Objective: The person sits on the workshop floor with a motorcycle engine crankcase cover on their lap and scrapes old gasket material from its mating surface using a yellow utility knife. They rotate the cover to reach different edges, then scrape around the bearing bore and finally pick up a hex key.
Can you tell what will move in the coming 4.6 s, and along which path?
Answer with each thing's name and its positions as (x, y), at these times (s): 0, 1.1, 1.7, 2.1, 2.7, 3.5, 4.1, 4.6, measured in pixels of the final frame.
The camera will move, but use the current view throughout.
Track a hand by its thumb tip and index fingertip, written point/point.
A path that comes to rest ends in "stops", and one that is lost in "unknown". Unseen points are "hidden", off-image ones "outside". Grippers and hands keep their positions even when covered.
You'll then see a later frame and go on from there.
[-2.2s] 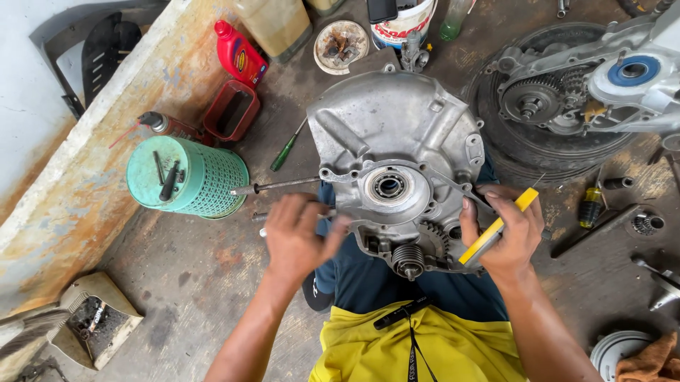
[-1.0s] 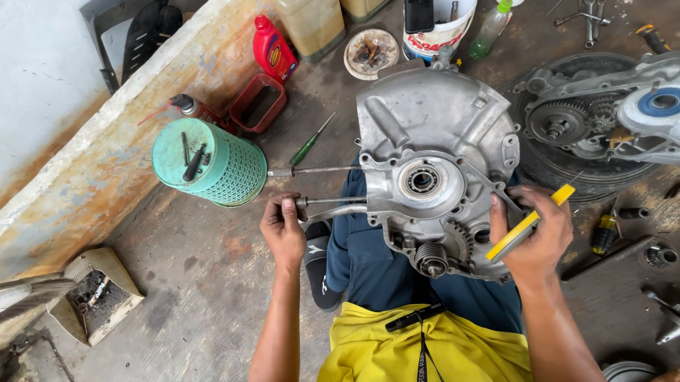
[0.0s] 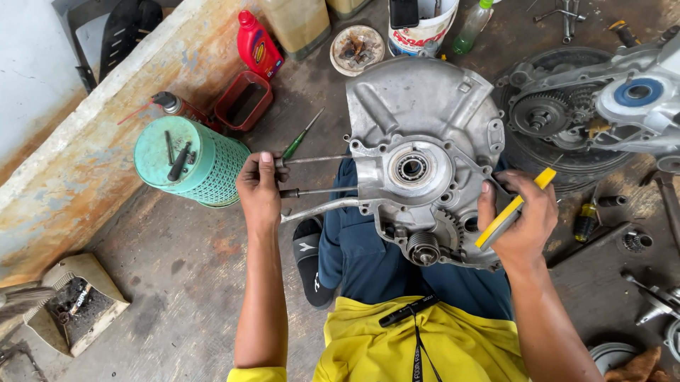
yellow utility knife: (515, 208) (519, 217) (548, 219) (537, 213) (536, 217) (532, 214) stops
left hand: (267, 156)/(278, 159) (391, 174)/(349, 116) (388, 165)/(349, 123) (389, 161)/(349, 124) (390, 155)/(350, 121) (381, 166)/(350, 123) (383, 164)/(350, 120) (391, 154)/(350, 120)
right hand: (488, 184)/(513, 178) (498, 189)/(514, 184) (540, 207)/(571, 183) (524, 189)/(551, 174) (522, 186)/(553, 173) (517, 186)/(543, 171) stops

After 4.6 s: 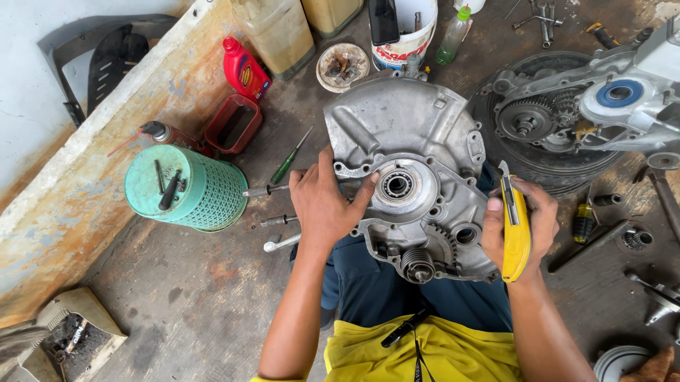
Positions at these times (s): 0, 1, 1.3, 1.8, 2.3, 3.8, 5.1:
yellow utility knife: (514, 226) (509, 216) (507, 212) (476, 215) (427, 203) stops
left hand: (375, 174)/(332, 145) (349, 109)/(360, 83) (348, 136)/(317, 108) (374, 164)/(336, 163) (372, 168)/(337, 165) stops
right hand: (497, 199)/(519, 182) (492, 192)/(511, 170) (492, 187)/(508, 167) (442, 189)/(457, 174) (401, 184)/(414, 171) (409, 180)/(417, 171) (405, 174)/(417, 174)

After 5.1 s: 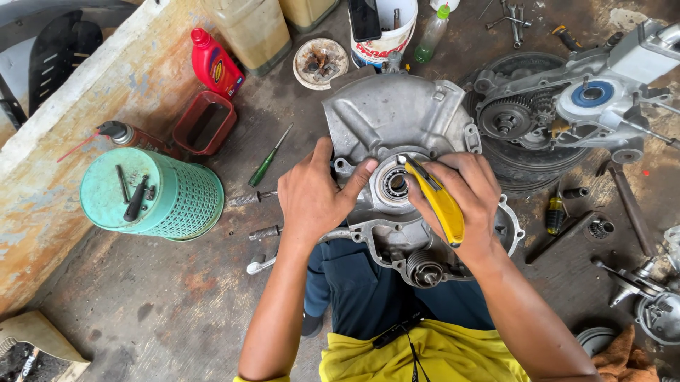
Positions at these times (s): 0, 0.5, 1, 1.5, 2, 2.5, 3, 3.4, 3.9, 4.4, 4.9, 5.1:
yellow utility knife: (439, 199) (435, 200) (435, 202) (436, 201) (502, 207) (522, 202) (486, 217) (472, 219) (458, 212) (494, 214) (505, 199) (483, 185)
left hand: (374, 169)/(333, 165) (374, 166)/(333, 164) (375, 165)/(333, 165) (376, 163)/(335, 165) (362, 152)/(336, 166) (373, 165)/(333, 152) (359, 176)/(331, 142) (357, 170)/(313, 130) (363, 172)/(322, 133) (363, 172)/(325, 137) (364, 173)/(325, 135) (374, 179)/(316, 130)
right hand: (411, 171)/(424, 171) (407, 175)/(422, 169) (409, 175)/(423, 167) (411, 178)/(425, 168) (465, 186)/(467, 169) (491, 181)/(484, 171) (447, 198)/(468, 188) (445, 200)/(456, 183) (435, 188)/(436, 179) (479, 192)/(491, 168) (494, 179)/(500, 155) (471, 171)/(478, 152)

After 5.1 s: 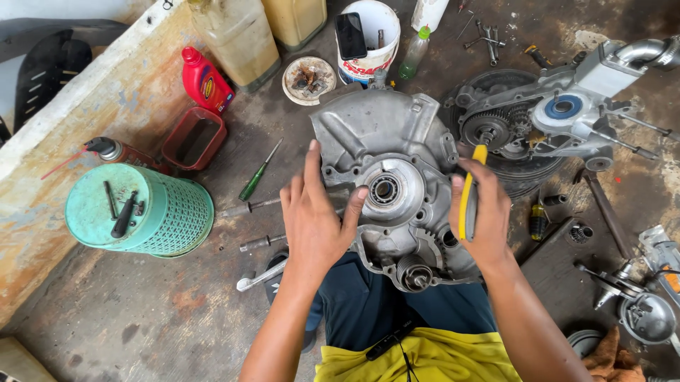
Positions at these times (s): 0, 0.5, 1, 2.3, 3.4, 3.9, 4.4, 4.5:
yellow utility knife: (471, 193) (467, 206) (470, 204) (476, 210) stops
left hand: (367, 189)/(312, 143) (426, 221)/(401, 168) (419, 230)/(404, 173) (387, 201)/(387, 182) (380, 180)/(321, 124) (399, 193)/(324, 121) (370, 205)/(329, 124) (380, 192)/(327, 124)
right hand: (459, 180)/(464, 163) (455, 189)/(454, 177) (457, 186)/(457, 174) (464, 189)/(465, 179) stops

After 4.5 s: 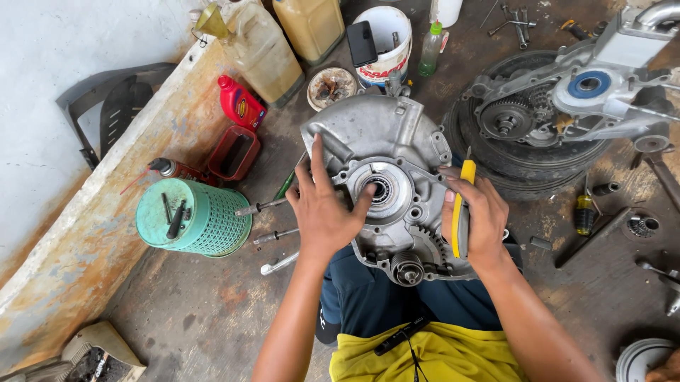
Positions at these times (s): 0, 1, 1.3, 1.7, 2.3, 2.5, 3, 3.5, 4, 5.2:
yellow utility knife: (462, 208) (390, 242) (385, 236) (388, 236) (472, 234) stops
left hand: (374, 193)/(316, 135) (338, 197)/(303, 145) (336, 195)/(304, 145) (347, 195)/(309, 149) (374, 200)/(306, 143) (375, 210)/(310, 142) (386, 208)/(315, 137) (368, 198)/(311, 134) (371, 196)/(312, 132) (364, 204)/(306, 141)
right hand: (449, 189)/(448, 177) (386, 228)/(370, 227) (381, 221)/(367, 222) (384, 221)/(373, 221) (456, 218)/(457, 221) (458, 218)/(455, 221) (457, 220)/(456, 221) (459, 219)/(456, 219) (456, 217)/(453, 216) (448, 217)/(441, 194)

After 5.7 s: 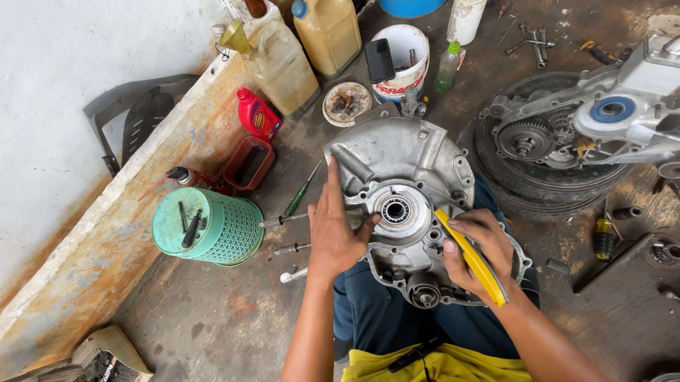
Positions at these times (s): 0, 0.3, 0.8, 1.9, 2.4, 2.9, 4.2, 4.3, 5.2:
yellow utility knife: (472, 257) (472, 260) (486, 262) (492, 261) stops
left hand: (379, 220)/(330, 160) (376, 225)/(326, 161) (373, 210)/(327, 163) (398, 203)/(327, 153) (392, 209)/(330, 157) (385, 215)/(332, 158) (399, 218)/(336, 157) (402, 218)/(335, 157) (387, 210)/(333, 155)
right hand: (450, 239)/(452, 220) (450, 242)/(453, 225) (464, 242)/(469, 227) (471, 241)/(476, 225) stops

